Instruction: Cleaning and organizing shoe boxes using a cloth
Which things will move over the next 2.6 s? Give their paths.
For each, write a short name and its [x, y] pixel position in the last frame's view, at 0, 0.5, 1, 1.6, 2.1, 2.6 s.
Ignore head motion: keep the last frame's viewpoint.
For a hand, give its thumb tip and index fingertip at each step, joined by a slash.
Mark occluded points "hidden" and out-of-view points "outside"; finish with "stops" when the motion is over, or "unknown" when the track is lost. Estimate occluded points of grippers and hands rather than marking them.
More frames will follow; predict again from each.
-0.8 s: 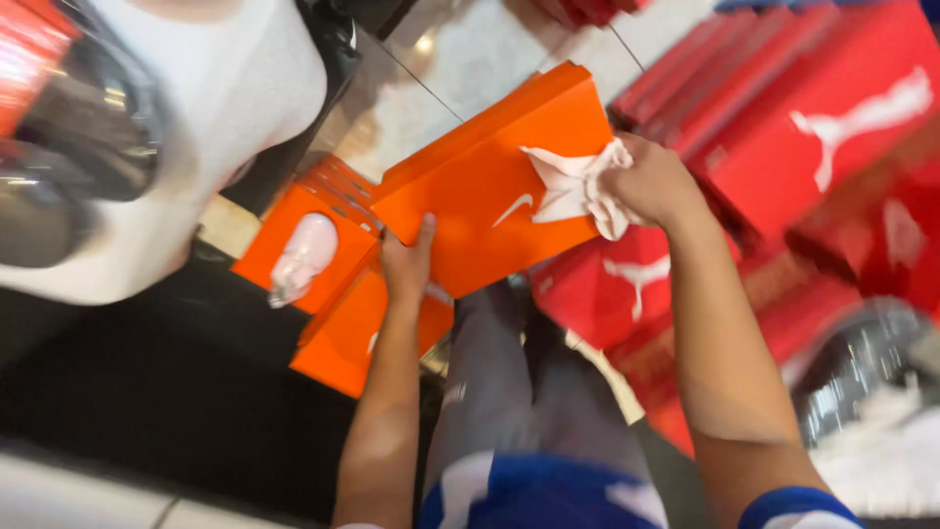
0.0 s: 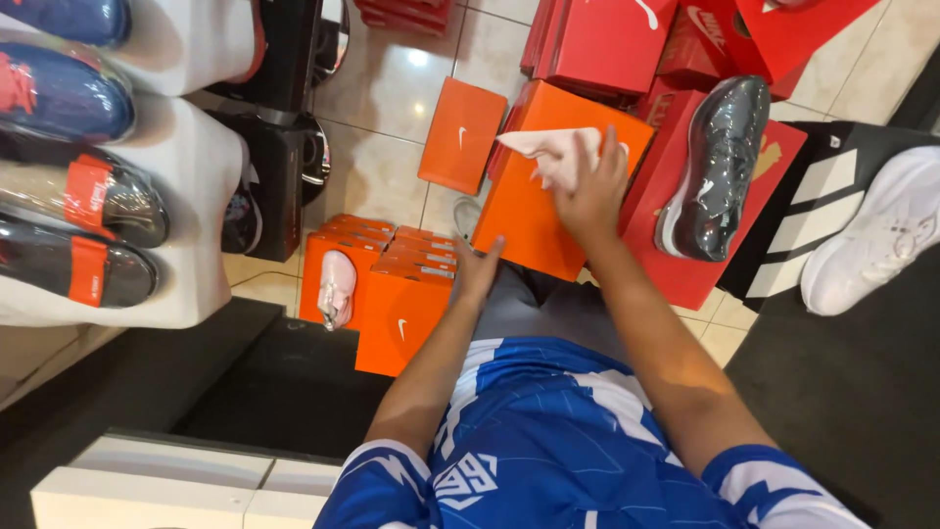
orange Nike shoe box: [558, 182] [577, 192] [572, 180] [574, 188] [594, 177] [594, 174]
pale pink cloth: [558, 153] [582, 104] [592, 64] [564, 88] [542, 172] [493, 227]
left hand: [504, 233]/[462, 231] [540, 231]/[513, 200] [527, 222]/[501, 189] [519, 214]/[500, 186] [542, 170]/[527, 149] [485, 230]/[487, 227]
right hand: [550, 182]/[577, 136] [575, 138]/[584, 107] [597, 87]/[602, 91] [560, 138]/[563, 106] [561, 228]/[587, 167] [557, 227]/[589, 163]

